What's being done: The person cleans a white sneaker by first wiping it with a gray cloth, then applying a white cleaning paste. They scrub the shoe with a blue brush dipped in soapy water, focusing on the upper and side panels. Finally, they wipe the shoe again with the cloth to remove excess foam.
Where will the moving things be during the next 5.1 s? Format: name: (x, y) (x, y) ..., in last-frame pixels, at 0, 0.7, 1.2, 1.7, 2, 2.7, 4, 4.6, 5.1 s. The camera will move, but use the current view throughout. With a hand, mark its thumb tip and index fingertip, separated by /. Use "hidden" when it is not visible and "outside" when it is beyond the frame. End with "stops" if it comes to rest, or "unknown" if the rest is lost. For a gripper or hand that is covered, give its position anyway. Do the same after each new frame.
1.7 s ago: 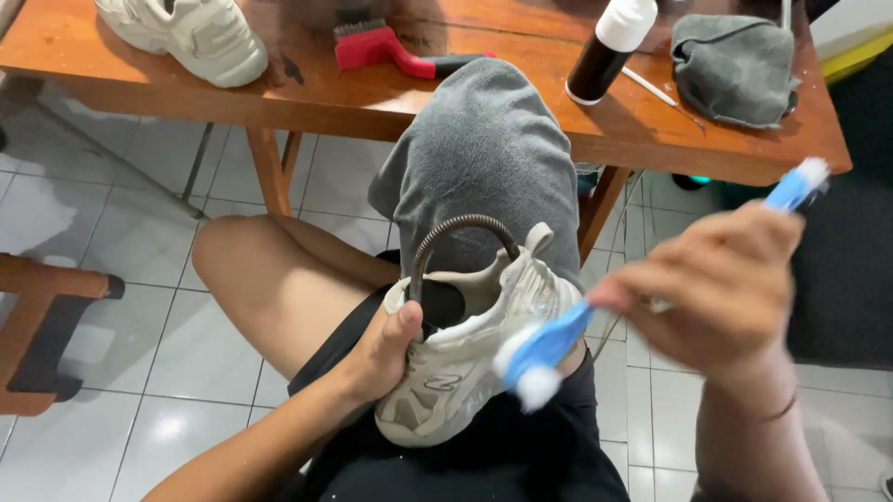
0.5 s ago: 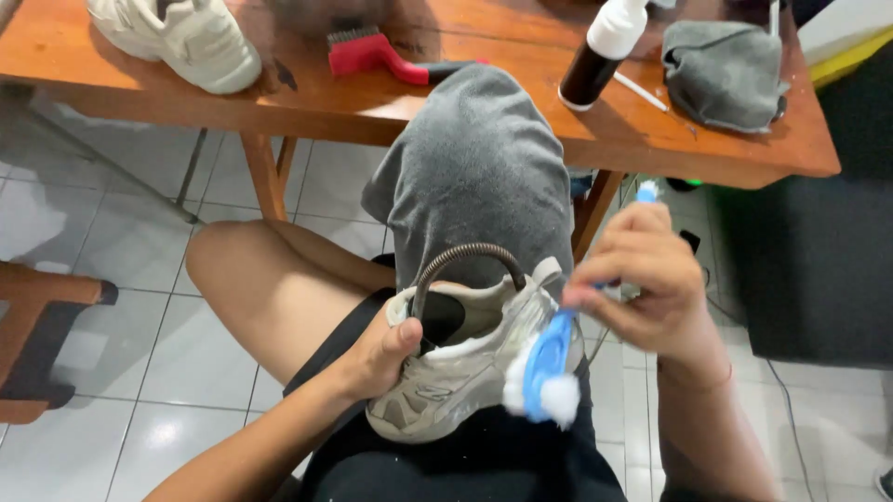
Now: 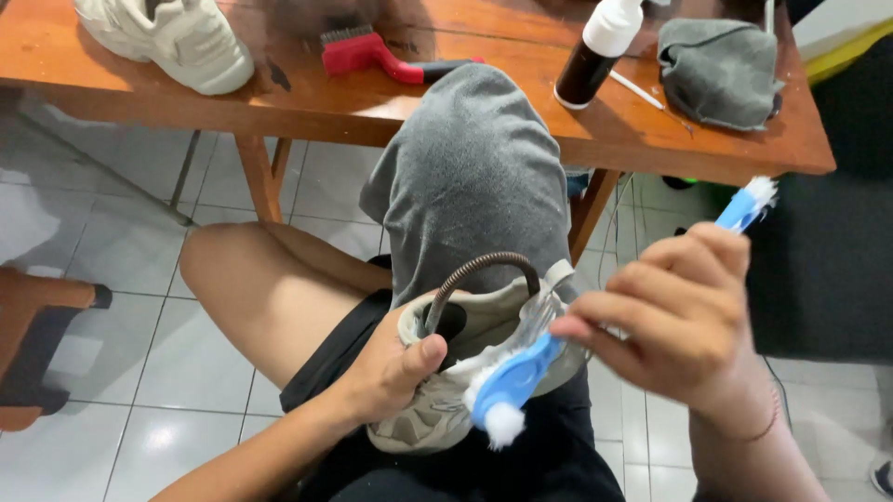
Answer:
white sneaker with spring shoe tree: (472, 365) (472, 369) (473, 366) (470, 367) (484, 342) (476, 350) (475, 368) (480, 367) (471, 356)
blue double-ended brush: (621, 310) (624, 307) (661, 302) (663, 285) (648, 327) (707, 262) (610, 279) (662, 232) (725, 229)
left hand: (442, 341)/(489, 308) (432, 334)/(487, 310) (433, 332)/(486, 309) (427, 324)/(478, 302) (434, 309)/(411, 346) (426, 300)/(404, 343) (398, 345)/(480, 313) (406, 339)/(479, 304) (421, 325)/(471, 294)
right hand: (548, 327)/(582, 316) (570, 309)/(590, 304) (583, 310)/(619, 304) (606, 284)/(628, 278) (582, 317)/(617, 311) (620, 258)/(661, 259) (579, 284)/(592, 287) (615, 236)/(628, 237) (634, 237)/(678, 218)

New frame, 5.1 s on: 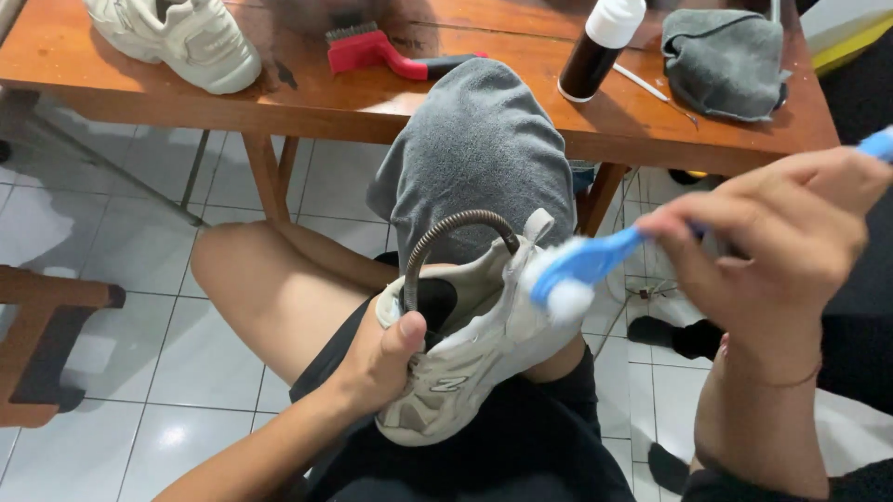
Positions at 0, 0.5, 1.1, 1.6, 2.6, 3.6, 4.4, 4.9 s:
blue double-ended brush: (719, 212) (692, 239) (689, 243) (690, 233) (625, 276) (635, 269) (648, 285) (668, 284)
left hand: (421, 313)/(472, 284) (415, 293)/(467, 300) (420, 285)/(443, 322) (416, 282)/(452, 315) (420, 276)/(410, 320) (444, 314)/(453, 322) (427, 281)/(413, 328) (429, 274)/(435, 319)
right hand: (629, 222)/(672, 203) (622, 251)/(643, 237) (607, 250)/(639, 237) (613, 233)/(651, 227) (558, 299)/(588, 287) (566, 280)/(590, 268) (544, 323)/(582, 295) (537, 321)/(590, 323)

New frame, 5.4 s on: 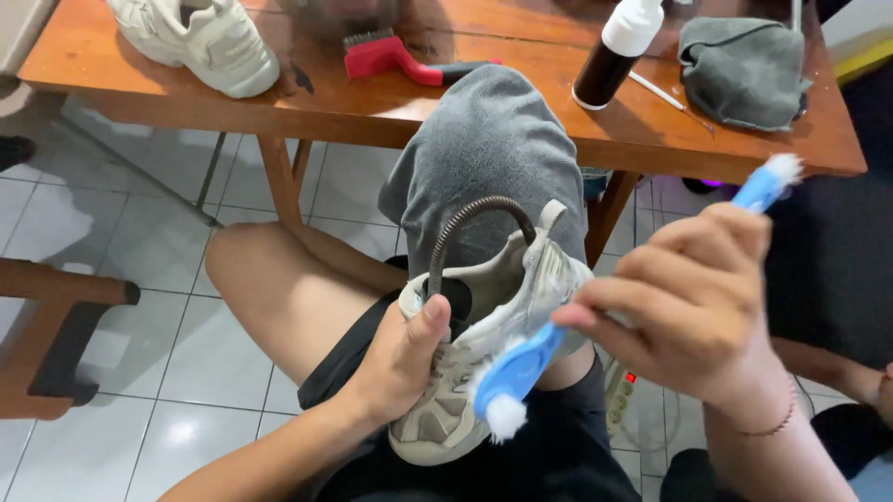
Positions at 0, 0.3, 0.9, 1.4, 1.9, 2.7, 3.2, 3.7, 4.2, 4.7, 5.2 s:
white sneaker with spring shoe tree: (486, 343) (485, 345) (484, 351) (483, 345) (483, 341) (480, 331) (479, 326) (483, 327) (499, 339) (496, 342) (489, 346)
blue double-ended brush: (635, 287) (631, 271) (646, 244) (633, 247) (587, 287) (631, 290) (611, 306) (580, 347) (606, 344) (662, 284) (679, 253)
left hand: (444, 300)/(419, 341) (437, 298)/(412, 334) (436, 300)/(424, 341) (441, 302)/(419, 337) (441, 297)/(418, 338) (410, 315)/(453, 340) (422, 318)/(404, 356) (428, 326)/(466, 280) (449, 326)/(496, 287) (447, 321)/(493, 288) (438, 315)/(431, 343)
right hand: (551, 318)/(587, 301) (554, 290)/(586, 277) (586, 242)/(611, 246) (567, 270)/(593, 255) (520, 313)/(552, 296) (551, 311)/(592, 307) (539, 330)/(572, 318) (515, 354)/(544, 341) (563, 339)/(588, 331) (607, 280)/(635, 270) (625, 240)/(643, 245)

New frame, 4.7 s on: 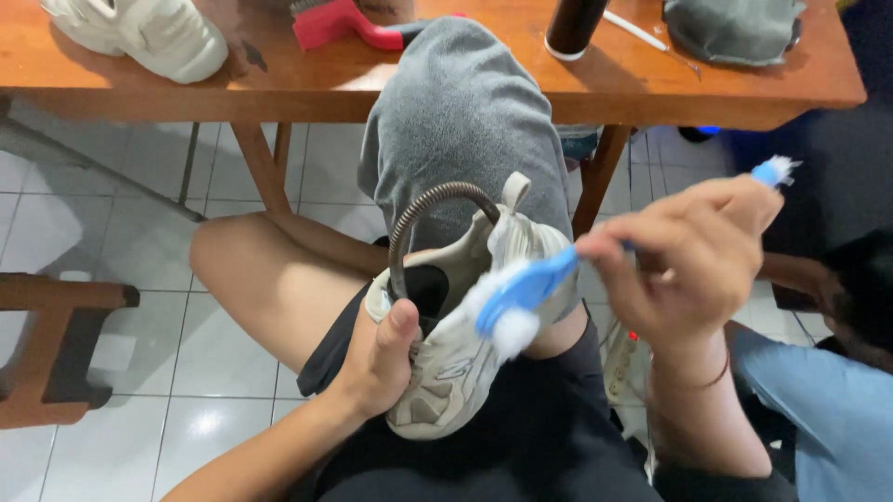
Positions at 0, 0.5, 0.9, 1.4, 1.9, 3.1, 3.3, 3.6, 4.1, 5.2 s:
white sneaker with spring shoe tree: (466, 318) (462, 322) (459, 317) (455, 325) (448, 317) (436, 311) (440, 308) (431, 305) (422, 305) (438, 304)
blue double-ended brush: (633, 243) (650, 208) (601, 292) (629, 277) (640, 251) (648, 243) (663, 201) (627, 209) (638, 175) (572, 285)
left hand: (406, 302)/(464, 262) (403, 296)/(406, 324) (389, 264)/(455, 248) (397, 275)/(382, 317) (395, 272)/(396, 303) (343, 297)/(429, 235) (354, 303)/(410, 237) (356, 309)/(414, 239) (378, 329)/(410, 239) (324, 263)/(439, 267)
right hand: (576, 244)/(606, 231) (594, 199)/(614, 203) (520, 315)/(554, 304) (528, 306)/(571, 300) (524, 299)/(575, 281) (555, 260)/(595, 246) (573, 209)/(617, 201) (553, 219)/(576, 212) (558, 190)/(596, 182) (489, 324)/(526, 305)

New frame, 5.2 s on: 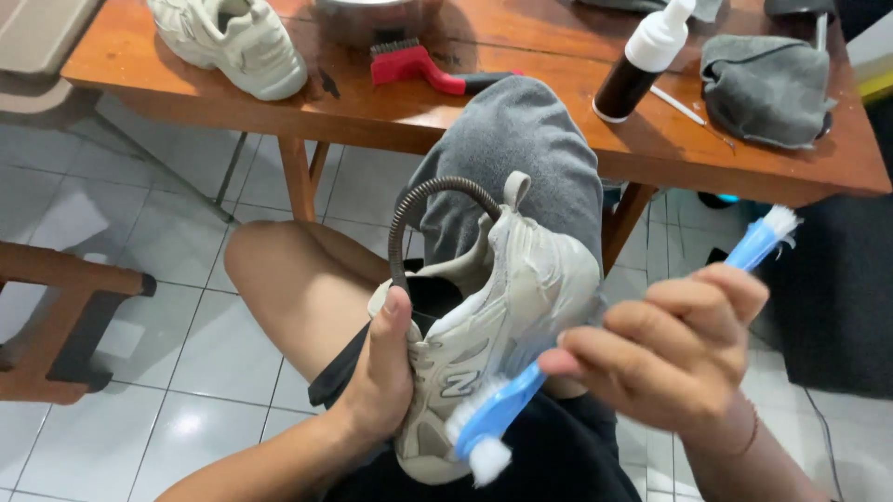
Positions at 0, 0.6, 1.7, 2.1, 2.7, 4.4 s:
white sneaker with spring shoe tree: (488, 335) (471, 341) (464, 324) (342, 250) (294, 226) (268, 210)
blue double-ended brush: (622, 335) (716, 226) (651, 266) outside outside outside
left hand: (393, 282)/(488, 301) (399, 293)/(468, 298) (386, 267)/(447, 293) (209, 211)/(239, 271) (162, 194)/(295, 179) (130, 185)/(185, 242)
right hand: (539, 361)/(573, 348) (621, 247)/(652, 240) (547, 299)/(591, 285) outside outside outside

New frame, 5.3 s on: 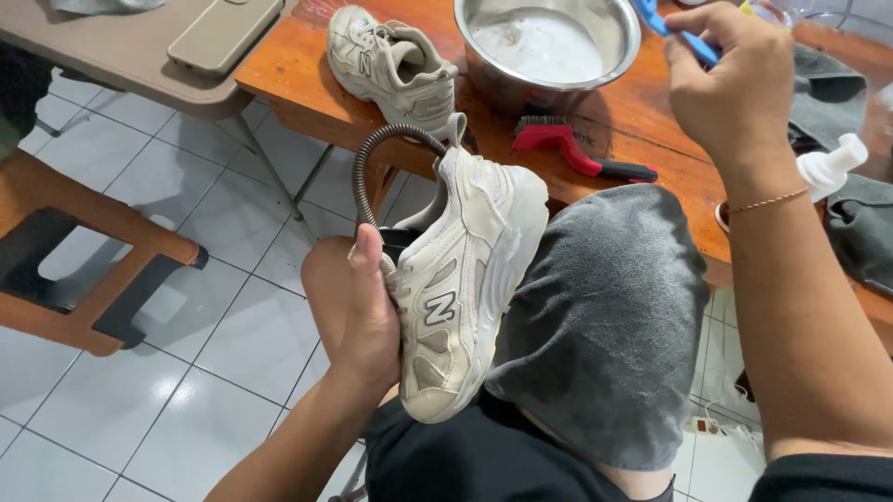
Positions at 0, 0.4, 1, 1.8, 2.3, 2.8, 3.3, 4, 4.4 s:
white sneaker with spring shoe tree: (463, 276) (464, 280) (478, 299) (490, 304) (493, 305) (511, 346) (597, 471) (637, 489) (644, 487)
blue double-ended brush: (709, 56) (679, 67) (707, 67) (698, 78) (701, 78) (702, 107) (833, 439) outside outside
left hand: (361, 232)/(448, 226) (366, 229)/(458, 242) (404, 232)/(410, 289) (411, 239)/(502, 260) (420, 240)/(508, 262) (446, 281)/(502, 299) (588, 422)/(563, 423) (630, 447)/(607, 435) (630, 445)/(619, 421)
right hand: (671, 38)/(663, 29) (662, 56)/(654, 48) (679, 54)/(666, 43) (671, 64)/(666, 51) (667, 69)/(661, 56) (693, 95)/(679, 78) (775, 416)/(790, 416) (799, 458)/(814, 456) (838, 428)/(861, 429)

